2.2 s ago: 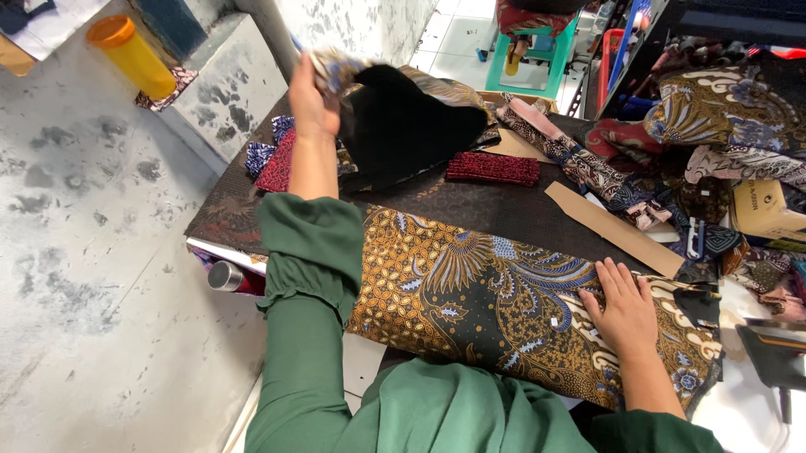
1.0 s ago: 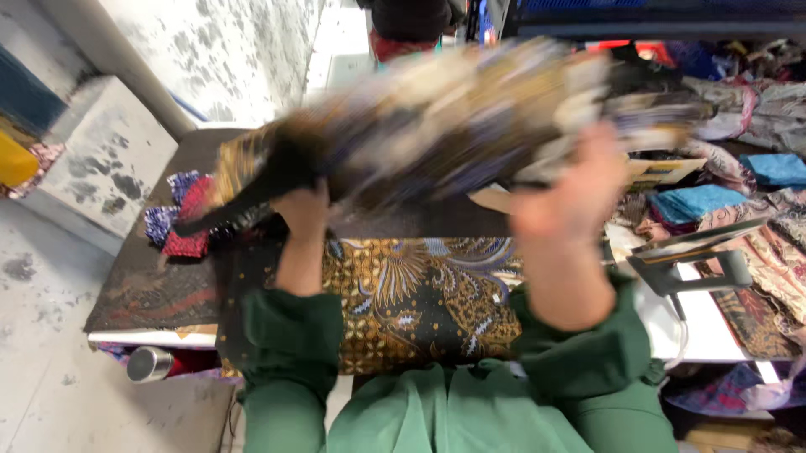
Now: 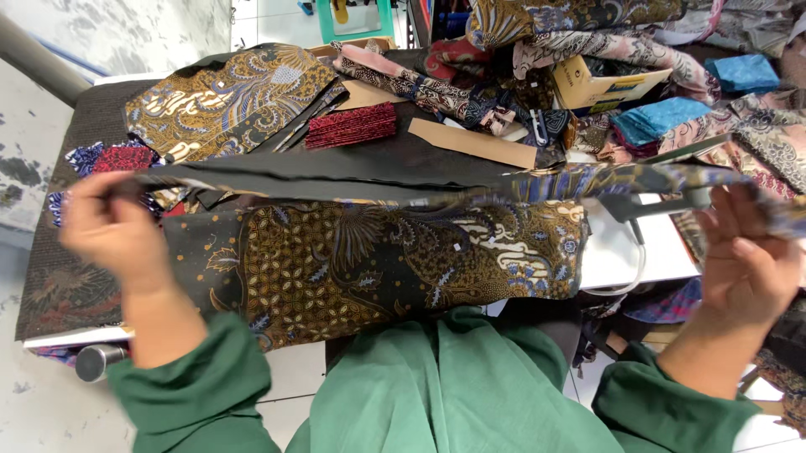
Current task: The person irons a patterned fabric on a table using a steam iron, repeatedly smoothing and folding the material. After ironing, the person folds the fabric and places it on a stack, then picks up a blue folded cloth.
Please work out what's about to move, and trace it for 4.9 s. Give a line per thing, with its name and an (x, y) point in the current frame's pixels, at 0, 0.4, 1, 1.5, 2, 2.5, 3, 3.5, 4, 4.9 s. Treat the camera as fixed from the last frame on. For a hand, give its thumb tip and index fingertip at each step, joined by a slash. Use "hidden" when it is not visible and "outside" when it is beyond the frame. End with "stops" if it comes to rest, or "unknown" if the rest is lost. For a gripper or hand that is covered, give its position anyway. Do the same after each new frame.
gold, black and blue batik fabric panel: (428, 186) (400, 225) (391, 283) (383, 284) (381, 288) (369, 295) (369, 284) stops
gray steam iron: (655, 182) (655, 182) (655, 182) (655, 182) (605, 221) (571, 232) (530, 241) (485, 255) (468, 259) (436, 266)
left hand: (126, 186)/(127, 182) (64, 197)/(42, 181) (196, 245)/(176, 243) (175, 266)/(170, 273) (174, 265)/(172, 273) (161, 273)/(161, 279) (193, 252)/(169, 236) outside/(352, 442) outside/(457, 426) (398, 341)/(407, 297)
right hand: (740, 238)/(747, 210) (766, 220)/(798, 196) (572, 215)/(574, 208) (645, 200)/(691, 198) (578, 220)/(618, 211) (538, 228)/(574, 218) (500, 237)/(536, 225) (464, 245)/(498, 228) (446, 246)/(479, 232) (423, 256)/(452, 236)

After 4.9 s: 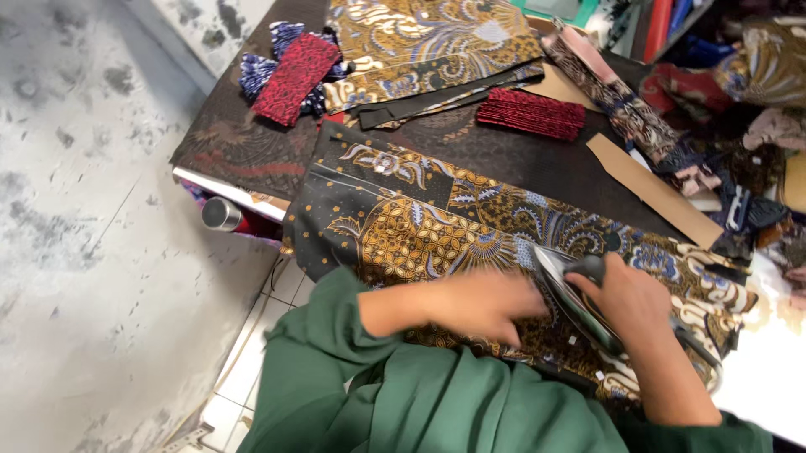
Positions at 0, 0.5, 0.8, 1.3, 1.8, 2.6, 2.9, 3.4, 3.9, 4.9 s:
gold, black and blue batik fabric panel: (472, 252) (472, 252) (472, 252) (472, 252) (472, 252) (472, 252) (472, 252) (472, 252) (472, 252) (485, 264)
gray steam iron: (592, 299) (546, 266) (501, 243) (458, 231) (386, 200) (543, 242) (723, 297) (457, 212) (379, 191) outside
left hand: (514, 348)/(542, 311) (340, 184)/(332, 152) (337, 184)/(316, 151) (336, 183)/(309, 148) (327, 184)/(293, 147) (317, 189)/(291, 150) (317, 191)/(303, 153) (299, 181)/(279, 160) (300, 182)/(278, 160) (339, 174)/(330, 164)
right hand: (566, 275)/(607, 272) (533, 243)/(564, 238) (485, 221)/(506, 207) (436, 202)/(460, 192) (355, 165)/(379, 154) (545, 221)/(567, 212) (679, 280)/(699, 284) (425, 228)/(444, 209) (337, 196)/(355, 179) outside

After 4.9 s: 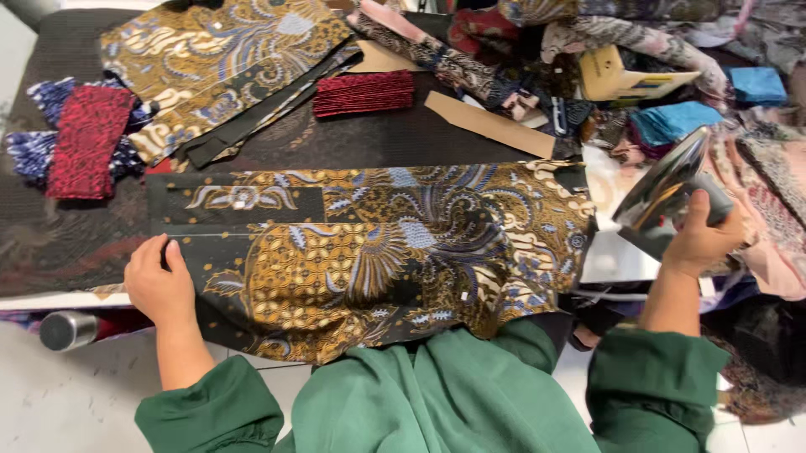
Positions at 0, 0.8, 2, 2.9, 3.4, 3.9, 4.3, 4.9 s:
gold, black and blue batik fabric panel: (371, 267) (373, 266) (359, 274) (379, 263) (398, 320) (395, 294) (385, 260) (367, 233)
gray steam iron: (674, 195) (679, 215) stops
left hand: (175, 249)/(160, 242) (153, 229)/(130, 218) (125, 259)/(117, 240) outside (98, 342)/(83, 328) (135, 272)/(121, 261) (178, 204)/(161, 193) (484, 196)/(474, 199)
right hand: (699, 197)/(699, 195) (529, 272)/(534, 256) (581, 219)/(585, 222) (735, 267)/(729, 262) (651, 315)/(639, 305) (616, 270)/(613, 265) (577, 210)/(578, 212) (572, 209)/(572, 212)

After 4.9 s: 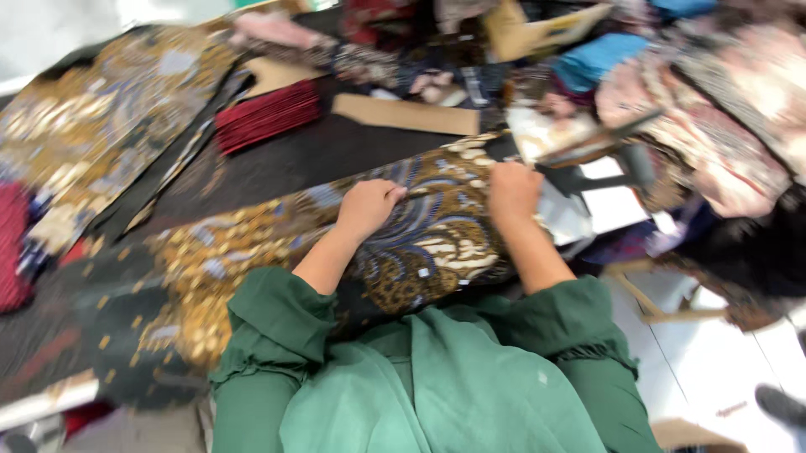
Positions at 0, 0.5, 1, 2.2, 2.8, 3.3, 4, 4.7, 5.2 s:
gold, black and blue batik fabric panel: (315, 252) (322, 229) (321, 227) (305, 257) (319, 256) (312, 258) (299, 255) stops
gray steam iron: (598, 157) (598, 157) (598, 157) (598, 157) (598, 157) (598, 157) (598, 157) (598, 157) (569, 133)
left hand: (400, 190)/(393, 195) (424, 201)/(416, 200) (425, 195)/(413, 193) (209, 251)/(204, 258) (138, 276)/(129, 283) (81, 277)/(75, 279) (417, 219)/(413, 183) (409, 190)/(399, 190) (408, 188)/(396, 189)
right hand: (499, 174)/(500, 176) (497, 193)/(498, 186) (486, 181)/(487, 169) (440, 211)/(451, 172) (432, 204)/(439, 166) (432, 206)/(440, 168) (446, 206)/(458, 167) (491, 199)/(512, 174) (570, 146)/(591, 139)

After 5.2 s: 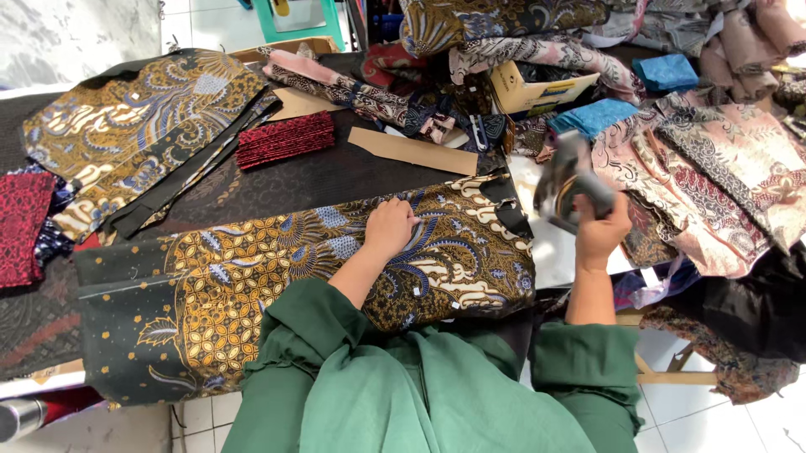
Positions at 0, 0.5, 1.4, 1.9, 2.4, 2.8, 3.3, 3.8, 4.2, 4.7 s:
gold, black and blue batik fabric panel: (306, 271) (302, 292) (309, 299) (310, 295) (306, 289) (299, 290) (328, 281) (322, 297) stops
gray steam iron: (573, 186) (474, 229) (497, 220) (420, 239) (376, 242) (379, 240) (318, 240) (278, 261) (245, 268) (192, 274)
left hand: (419, 221)/(407, 221) (367, 233)/(351, 235) (347, 246)/(334, 246) (320, 249)/(314, 249) (290, 264)/(283, 261) (264, 266)/(254, 265) (221, 261)/(222, 259) (204, 285)/(182, 283) (141, 296)/(121, 297) (96, 294)/(86, 297)
right hand: (573, 198)/(593, 194) (456, 234)/(482, 214) (477, 221)/(507, 204) (406, 250)/(427, 226) (351, 261)/(366, 233) (353, 258)/(368, 230) (294, 259)/(310, 234) (256, 275)/(276, 246) (218, 281)/(238, 250) (166, 289)/(188, 259)

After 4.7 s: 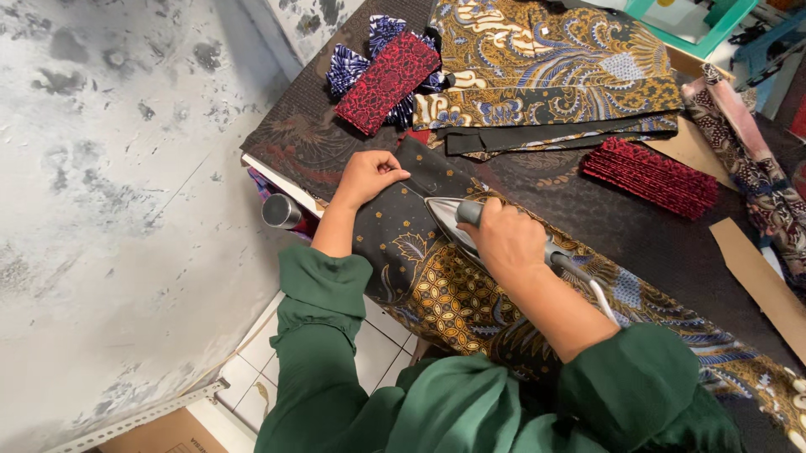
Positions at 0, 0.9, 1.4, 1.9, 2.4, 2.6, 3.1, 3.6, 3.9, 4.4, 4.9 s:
gold, black and blue batik fabric panel: (516, 308) (518, 304) (518, 304) (518, 304) (518, 304) (518, 304) (518, 304) (514, 293) (519, 286) (534, 288) (547, 293)
gray steam iron: (485, 233) (438, 195) (458, 210) (488, 231) (653, 333) (660, 343) outside outside stops
left hand: (405, 175)/(397, 170) (379, 140)/(379, 133) (378, 141)/(377, 132) (405, 164)/(395, 141) (407, 160)/(402, 140) (406, 160)/(402, 143) (451, 236)/(453, 224) (457, 221)/(456, 211) (425, 201)/(416, 195) (418, 144)/(404, 108) (452, 137)/(439, 112)
right hand: (459, 227)/(496, 221) (414, 190)/(442, 182) (432, 198)/(462, 193) (466, 226)/(497, 220) (597, 321)/(655, 322) (627, 323)/(683, 322) outside outside outside outside outside

